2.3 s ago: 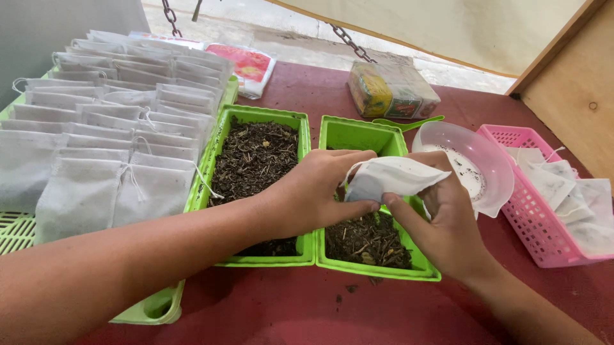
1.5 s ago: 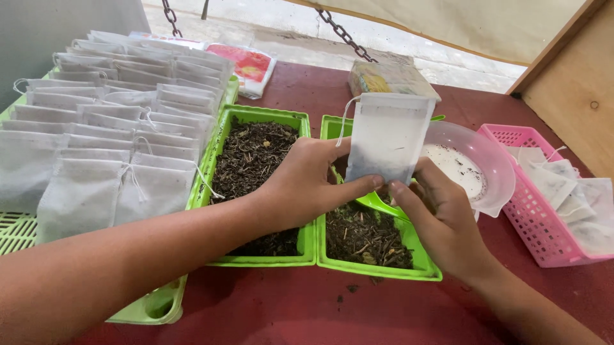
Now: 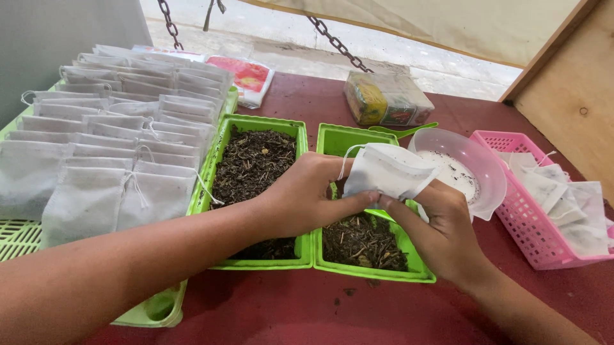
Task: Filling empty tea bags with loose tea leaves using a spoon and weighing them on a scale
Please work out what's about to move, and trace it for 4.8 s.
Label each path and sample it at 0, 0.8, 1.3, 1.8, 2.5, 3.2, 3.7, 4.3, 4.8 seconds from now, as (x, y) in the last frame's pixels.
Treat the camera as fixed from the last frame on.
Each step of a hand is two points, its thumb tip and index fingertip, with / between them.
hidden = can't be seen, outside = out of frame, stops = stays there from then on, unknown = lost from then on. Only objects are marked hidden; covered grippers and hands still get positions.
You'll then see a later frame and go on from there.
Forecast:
white drawstring tea bag with leaves: (389, 173) (392, 173) (379, 180) (395, 183) (464, 153) (443, 159) stops
left hand: (372, 196)/(369, 191) (375, 200)/(376, 181) (378, 194)/(375, 189) (391, 191)/(392, 178) (456, 151)/(460, 143) (442, 114)/(431, 109) (437, 109)/(419, 117) (448, 121)/(423, 123) (444, 116)/(421, 124)
right hand: (380, 196)/(373, 174) (394, 190)/(381, 168) (392, 187)/(389, 187) (406, 179)/(403, 175) (502, 150)/(496, 159) (503, 143)/(509, 133) (497, 148)/(502, 157) (492, 146)/(502, 153) (486, 148)/(506, 146)

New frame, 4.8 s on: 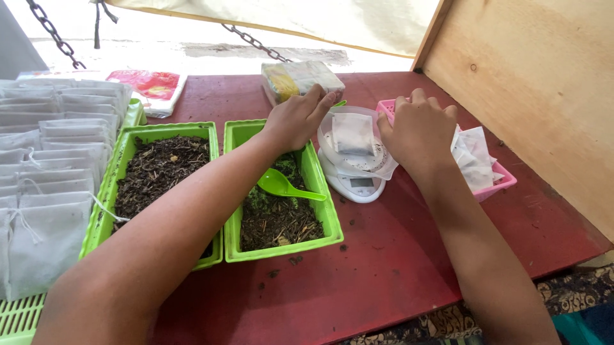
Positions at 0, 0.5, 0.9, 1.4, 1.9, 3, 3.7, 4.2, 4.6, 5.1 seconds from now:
left hand: (334, 94)/(324, 105) (331, 93)/(323, 105) (333, 91)/(324, 106) (332, 87)/(324, 102) (319, 79)/(319, 88) (334, 86)/(333, 100) (331, 87)/(332, 102) (334, 90)/(332, 106) (336, 93)/(330, 123) (336, 96)/(329, 119)
right hand: (384, 116)/(402, 111) (386, 117)/(399, 122) (380, 119)/(400, 120) (379, 118)/(402, 118) (381, 116)/(395, 115) (351, 125)/(358, 134) (376, 115)/(382, 119) (371, 115)/(366, 124) (366, 116)/(357, 133) (361, 121)/(365, 144)

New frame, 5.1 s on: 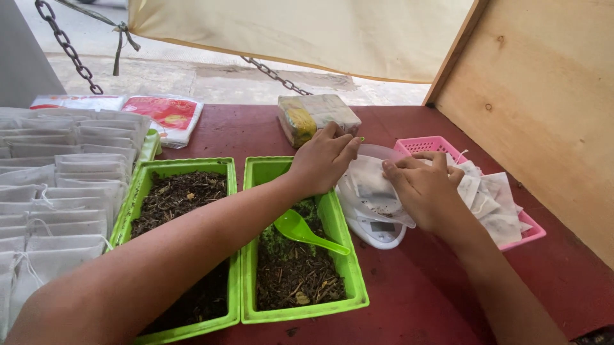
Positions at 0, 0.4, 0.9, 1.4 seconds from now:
white drawstring tea bag with leaves: (369, 179) (369, 179) (369, 179) (377, 161)
left hand: (359, 139)/(349, 160) (362, 144)/(347, 159) (362, 141)/(350, 146) (374, 153)/(362, 156)
right hand: (384, 166)/(385, 186) (388, 161)/(391, 182) (387, 165)/(390, 176) (400, 158)/(399, 155)

